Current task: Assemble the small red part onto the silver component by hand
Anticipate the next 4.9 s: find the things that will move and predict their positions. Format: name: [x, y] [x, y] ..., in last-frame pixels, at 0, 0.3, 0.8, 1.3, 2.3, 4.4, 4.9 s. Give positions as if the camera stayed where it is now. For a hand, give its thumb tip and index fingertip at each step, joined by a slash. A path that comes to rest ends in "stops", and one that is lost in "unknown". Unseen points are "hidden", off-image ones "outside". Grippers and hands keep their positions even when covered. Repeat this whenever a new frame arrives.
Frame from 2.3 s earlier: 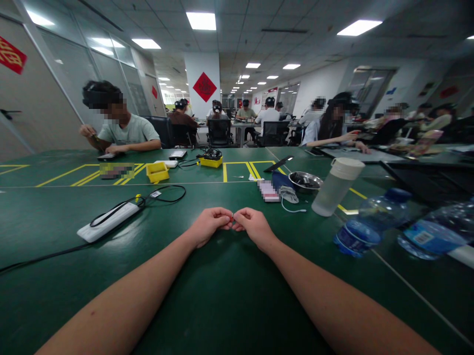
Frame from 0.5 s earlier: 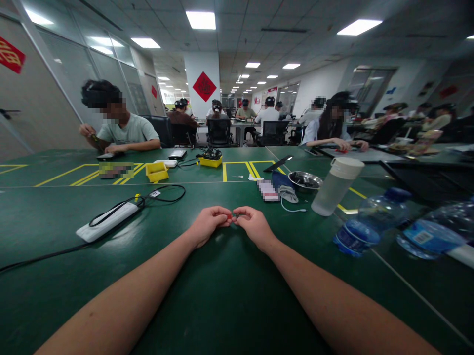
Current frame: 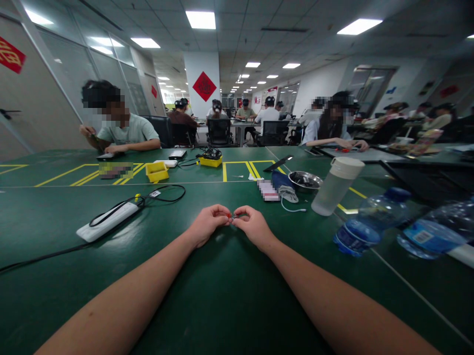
left hand: [231, 220]/[231, 215] [230, 221]/[231, 216] [231, 220]/[229, 218] [234, 225]/[233, 214] [229, 216]/[232, 206] [137, 237]/[126, 244] [228, 227]/[233, 213]
right hand: [234, 221]/[234, 214] [233, 221]/[236, 216] [233, 220]/[234, 217] [235, 218]/[235, 207] [236, 218]/[234, 209] [232, 224]/[229, 226] [242, 214]/[238, 209]

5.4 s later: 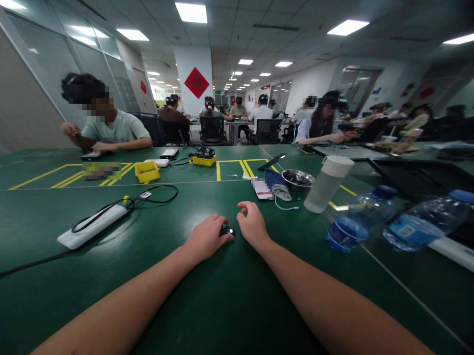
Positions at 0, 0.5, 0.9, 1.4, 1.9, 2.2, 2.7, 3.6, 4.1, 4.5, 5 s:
small red and silver component: [229, 231] [228, 223] [227, 216] stops
left hand: [231, 237]/[229, 227] [222, 227]/[222, 227] [227, 220]/[227, 213] [225, 217]/[226, 212] [226, 221]/[227, 213] [225, 222]/[227, 214] [224, 217]/[227, 212] stops
right hand: [241, 215]/[238, 208] [234, 221]/[230, 220] [231, 215]/[226, 215] stops

